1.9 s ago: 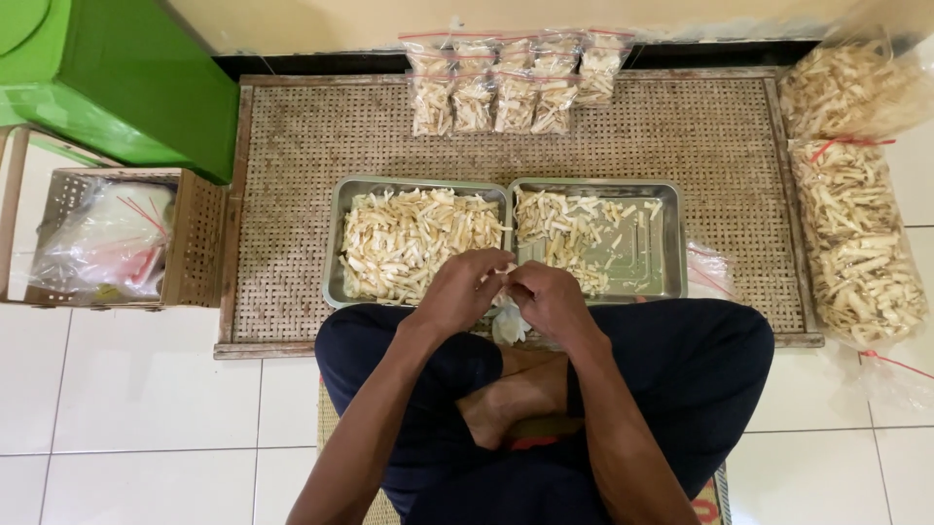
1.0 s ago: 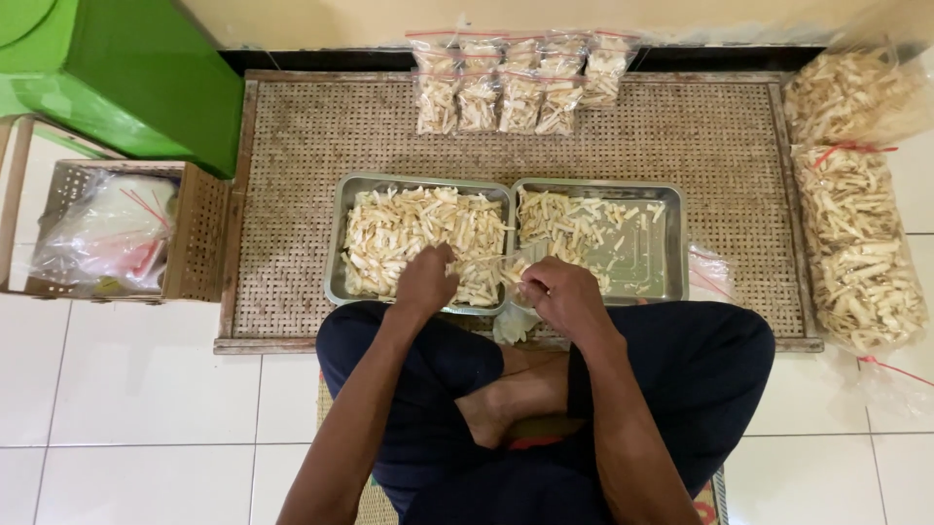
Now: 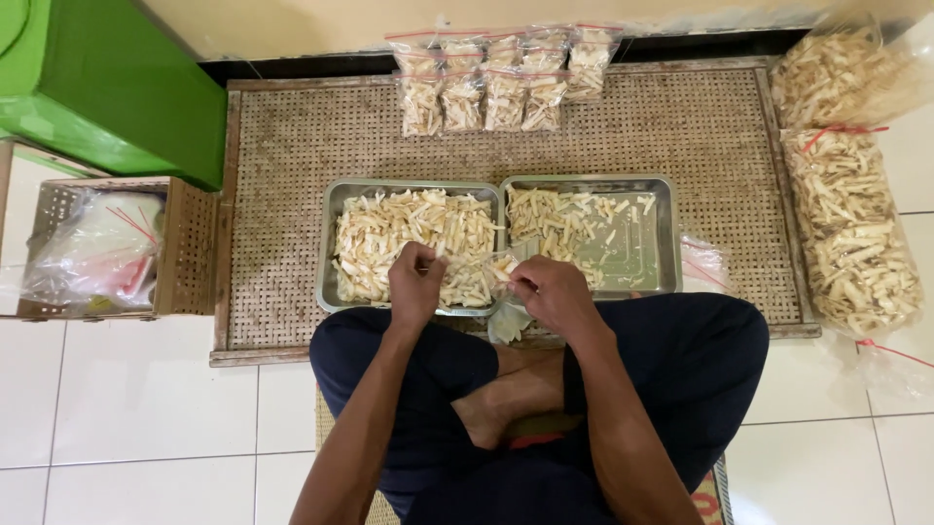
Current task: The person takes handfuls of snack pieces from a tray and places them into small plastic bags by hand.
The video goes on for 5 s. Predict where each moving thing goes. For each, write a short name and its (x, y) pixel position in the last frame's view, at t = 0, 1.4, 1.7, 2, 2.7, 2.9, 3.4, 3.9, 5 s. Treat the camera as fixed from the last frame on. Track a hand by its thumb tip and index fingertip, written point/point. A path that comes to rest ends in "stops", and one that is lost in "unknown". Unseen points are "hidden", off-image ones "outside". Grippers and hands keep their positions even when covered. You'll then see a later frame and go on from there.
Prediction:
small zip bag of snack sticks: (502, 273) (476, 273) (475, 276) (479, 256) (471, 280) (461, 272) (436, 278) stops
left hand: (441, 260)/(433, 262) (495, 298)/(484, 258) (485, 294)/(475, 242) (522, 284)/(468, 216) (497, 323)/(497, 256) (481, 311)/(475, 249) (457, 302)/(447, 259) (461, 306)/(445, 252) (473, 290)/(442, 258)
right hand: (513, 281)/(513, 287) (496, 280)/(494, 274) (491, 269)/(498, 268) (481, 256)/(485, 264) (479, 260)/(478, 269) (516, 226)/(515, 219) (549, 264)/(574, 244) (566, 261)/(561, 258) (516, 246)/(515, 245)

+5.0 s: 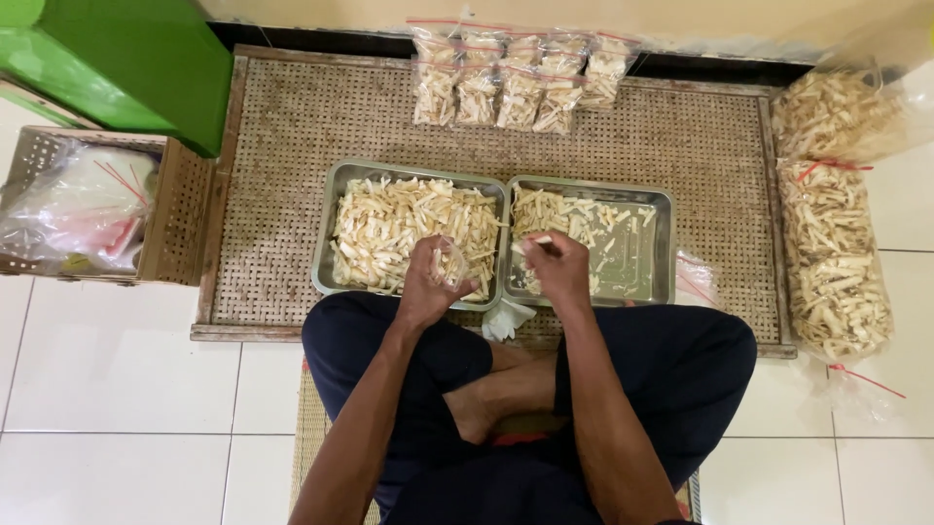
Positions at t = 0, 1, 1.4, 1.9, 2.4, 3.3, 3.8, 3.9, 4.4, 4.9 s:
small zip bag of snack sticks: (450, 268) (451, 266) (449, 267) (465, 266) (490, 270) (448, 266) (479, 262) (484, 264) (495, 261) (469, 261)
left hand: (480, 283)/(450, 248) (482, 283)/(450, 236) (479, 278)/(445, 235) (497, 278)/(462, 231) (513, 289)/(495, 244) (474, 282)/(447, 235) (505, 279)/(478, 231) (508, 282)/(485, 234) (525, 282)/(501, 234) (496, 266)/(466, 231)
right hand: (526, 244)/(525, 242) (531, 271)/(550, 249) (558, 255)/(557, 268) (548, 249)/(549, 232) (488, 267)/(484, 242) (550, 272)/(552, 269) (537, 265)/(533, 258) (525, 270)/(521, 265) (510, 255)/(503, 243) (523, 263)/(538, 261)

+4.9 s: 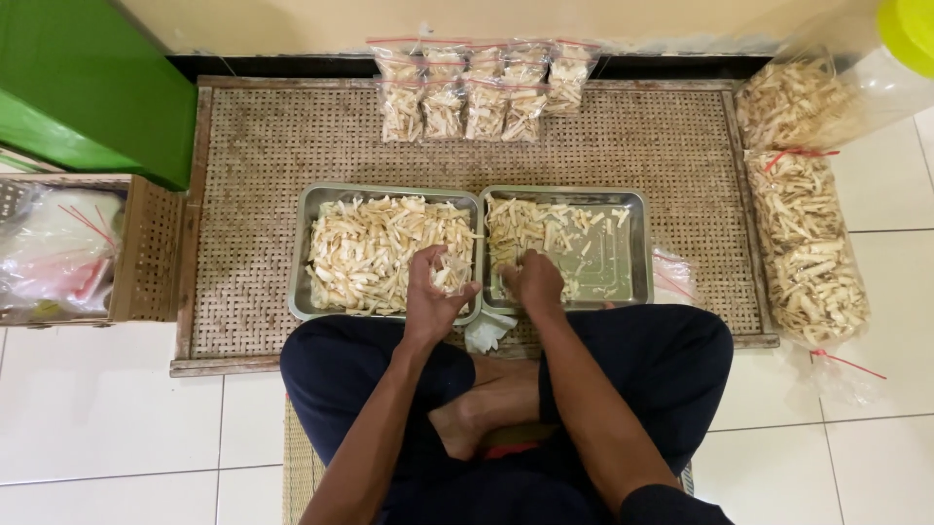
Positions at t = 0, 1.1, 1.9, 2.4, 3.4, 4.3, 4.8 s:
small zip bag of snack sticks: (450, 274) (479, 267) (473, 263) (481, 266) (479, 270) (477, 277) (484, 282)
left hand: (476, 277)/(444, 244) (508, 284)/(482, 238) (502, 272)/(474, 230) (502, 300)/(489, 256) (492, 295)/(495, 265) (489, 288)/(488, 276) (477, 257)/(494, 247)
right hand: (507, 270)/(523, 267) (502, 261)/(503, 256) (501, 272)/(481, 256) (501, 262)/(493, 263) (496, 270)/(491, 268) (495, 268)/(497, 268) (500, 260)/(507, 268)

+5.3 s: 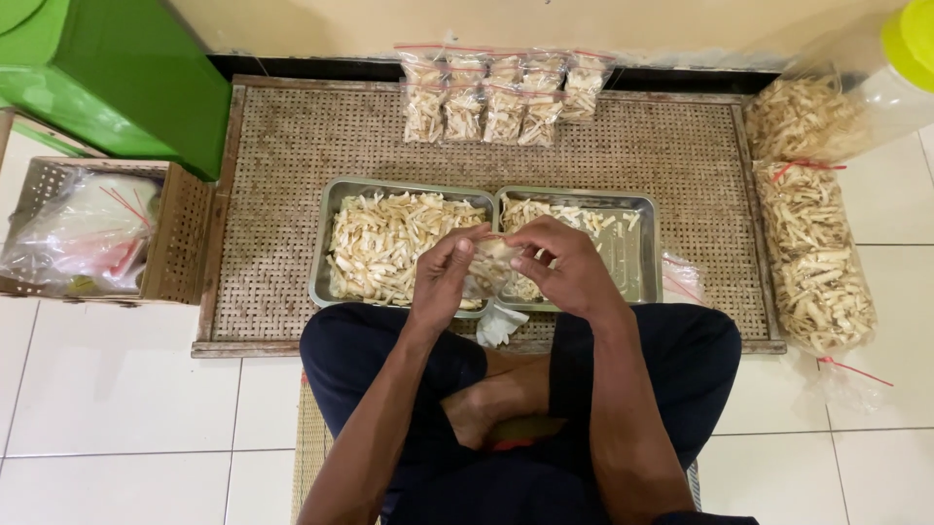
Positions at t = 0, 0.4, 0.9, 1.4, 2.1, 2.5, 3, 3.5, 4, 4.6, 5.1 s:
small zip bag of snack sticks: (490, 267) (488, 264) (489, 264) (491, 264) (494, 264) (493, 265) (492, 269) (492, 273) (489, 273) (501, 266) (514, 268)
left hand: (470, 240)/(492, 229) (462, 241)/(484, 227) (459, 239)/(482, 227) (465, 241)/(487, 229) (471, 242)/(490, 235) (473, 247)/(493, 238) (475, 248)/(496, 237) (472, 245)/(483, 249) (466, 244)/(464, 253) (481, 256)/(479, 259) (502, 263)/(498, 263)
right hand: (511, 259)/(507, 242) (508, 258)/(500, 248) (500, 259)/(497, 241) (520, 249)/(503, 249) (517, 251)/(496, 245) (509, 259)/(505, 262) (504, 269)/(487, 259) (506, 253)/(507, 254) (513, 245)/(511, 248) (520, 254)/(526, 263) (526, 256)/(530, 262)

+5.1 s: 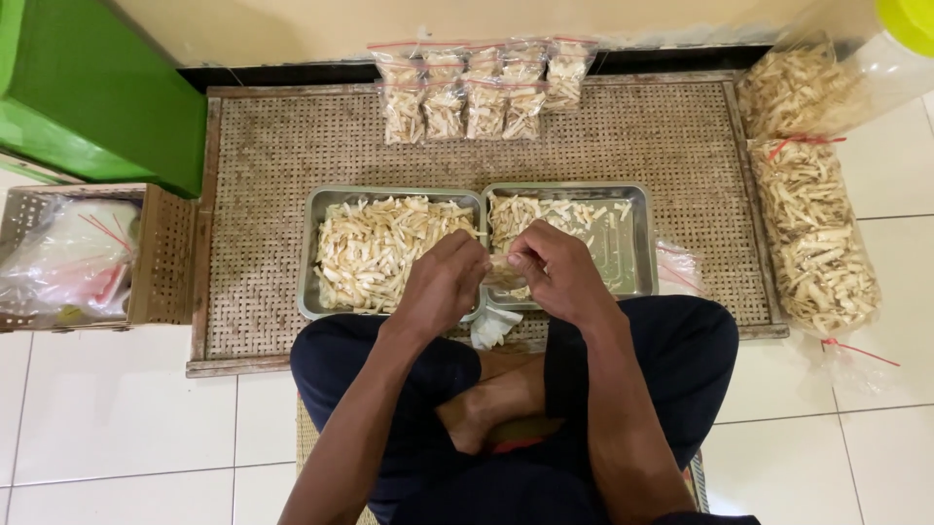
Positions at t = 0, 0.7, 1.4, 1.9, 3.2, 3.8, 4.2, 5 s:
small zip bag of snack sticks: (499, 270) (486, 269) (479, 263) (481, 260) (475, 285) (496, 271) (488, 289) (507, 281)
left hand: (487, 265)/(483, 266) (468, 267)/(472, 269) (460, 260)/(453, 267) (460, 252)/(451, 260) (460, 263)/(452, 249) (489, 257)/(489, 262) (486, 264)/(479, 274) (499, 277)/(481, 284)
right hand: (511, 256)/(515, 262) (498, 256)/(498, 255) (500, 252)/(493, 251) (502, 247)/(504, 245) (497, 248)/(497, 256) (505, 252)/(507, 266) (491, 262)/(490, 266) (519, 274)/(529, 273)

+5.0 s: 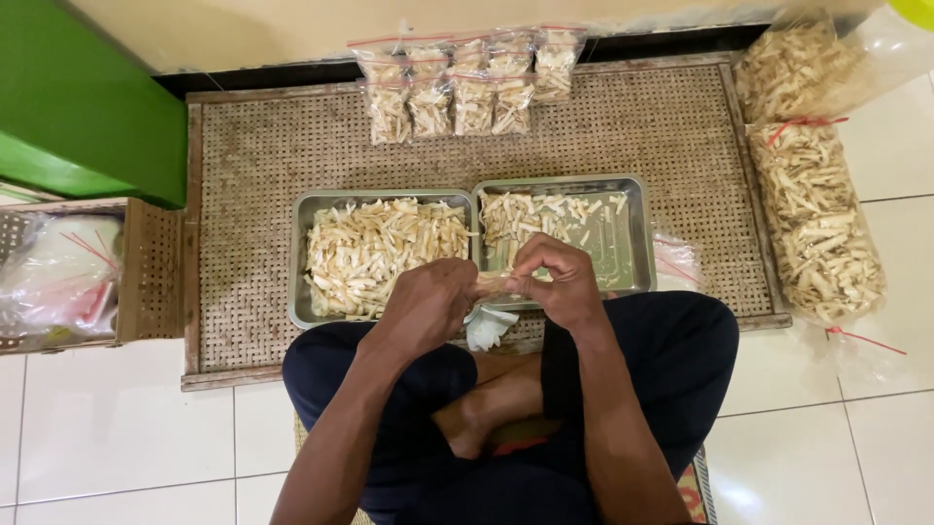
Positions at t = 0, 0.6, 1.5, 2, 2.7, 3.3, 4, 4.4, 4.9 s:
small zip bag of snack sticks: (493, 286) (513, 254) (548, 99) stops
empty clear zip bag: hidden hidden hidden hidden hidden hidden (703, 246) (724, 263) (691, 256)
left hand: (483, 284)/(465, 290) (518, 248)/(503, 259) (484, 340)/(480, 332) (485, 339)/(478, 327) (423, 311)/(423, 309) (449, 306)/(446, 306) (677, 272)/(685, 249) (720, 277)/(715, 263) (671, 266)/(678, 230)
right hand: (504, 279)/(516, 277) (485, 286)/(516, 233) (533, 119)/(563, 98) (538, 119)/(578, 102) (543, 267)/(546, 266) (730, 257)/(729, 261) (697, 271)/(703, 270) (751, 260)/(745, 259) (716, 255)/(724, 237)

